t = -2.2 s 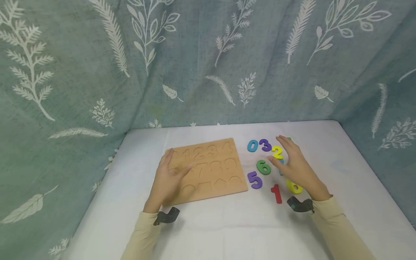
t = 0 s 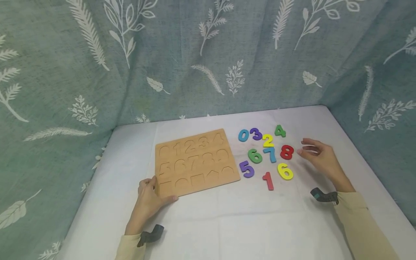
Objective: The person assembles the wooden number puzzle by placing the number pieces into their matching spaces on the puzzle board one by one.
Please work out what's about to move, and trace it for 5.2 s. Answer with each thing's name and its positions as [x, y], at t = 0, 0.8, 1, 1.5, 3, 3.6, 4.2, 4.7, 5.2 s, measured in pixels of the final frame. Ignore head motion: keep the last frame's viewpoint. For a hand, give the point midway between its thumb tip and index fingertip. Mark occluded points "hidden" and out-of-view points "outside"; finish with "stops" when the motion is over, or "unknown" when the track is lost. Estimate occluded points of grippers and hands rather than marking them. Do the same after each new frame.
right hand: [292, 145] [282, 149] [281, 149] [280, 152] [278, 154] stops

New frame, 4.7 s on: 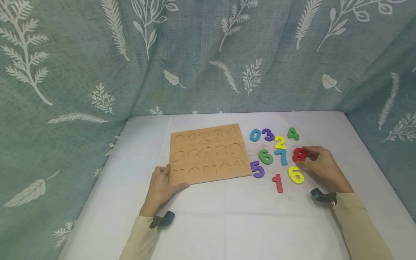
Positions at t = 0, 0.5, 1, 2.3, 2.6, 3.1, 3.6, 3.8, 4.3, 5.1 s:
red number 8 piece: [300, 155] [298, 153] [294, 150] [265, 142] [257, 142] [246, 142] [238, 143] [235, 143] [229, 146] [222, 150]
right hand: [290, 155] [289, 154] [285, 150] [257, 142] [248, 141] [239, 142] [230, 143] [227, 144] [221, 146] [215, 150]

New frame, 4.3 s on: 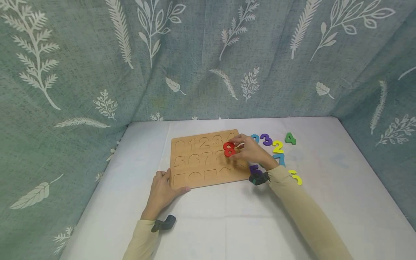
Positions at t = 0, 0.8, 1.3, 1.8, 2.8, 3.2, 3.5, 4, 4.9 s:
red number 8 piece: [229, 149] [222, 153] [221, 156] stops
right hand: [221, 150] [215, 154] [213, 155] [213, 156] [212, 157] [213, 156] [216, 152] [218, 147] [240, 143]

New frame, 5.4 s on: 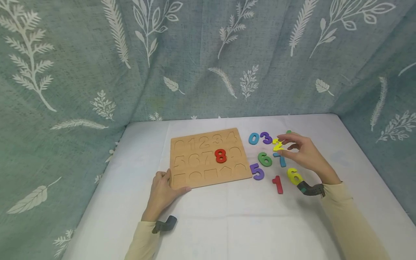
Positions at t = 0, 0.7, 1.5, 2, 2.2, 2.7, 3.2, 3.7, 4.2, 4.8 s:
yellow number 6 piece: [294, 176] [294, 176] [294, 176] [296, 176] [296, 175] [295, 175] [295, 175] [294, 174] [289, 167] [278, 157]
right hand: [269, 145] [287, 160] [286, 174] [285, 176] [285, 176] [284, 176] [283, 176] [284, 175] [278, 168] [269, 158]

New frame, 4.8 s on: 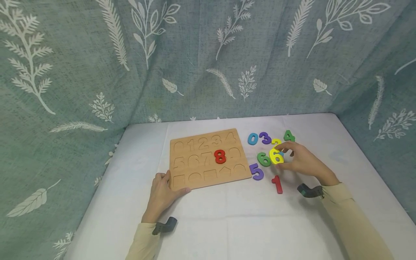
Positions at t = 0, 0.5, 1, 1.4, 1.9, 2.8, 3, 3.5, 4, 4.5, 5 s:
yellow number 6 piece: [276, 157] [262, 150] [250, 147] [239, 147] [227, 146] [208, 151] [204, 152] [198, 156] [193, 158] stops
right hand: [268, 158] [253, 152] [241, 149] [230, 148] [219, 147] [200, 152] [196, 154] [189, 159] [185, 160] stops

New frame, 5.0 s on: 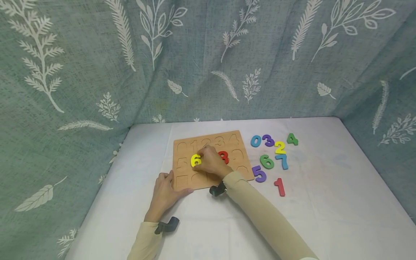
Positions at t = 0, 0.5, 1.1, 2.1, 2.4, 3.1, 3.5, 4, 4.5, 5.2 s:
right hand: [187, 162] [187, 162] [195, 148] [247, 141] [262, 148] [278, 165] [278, 174] [274, 184] stops

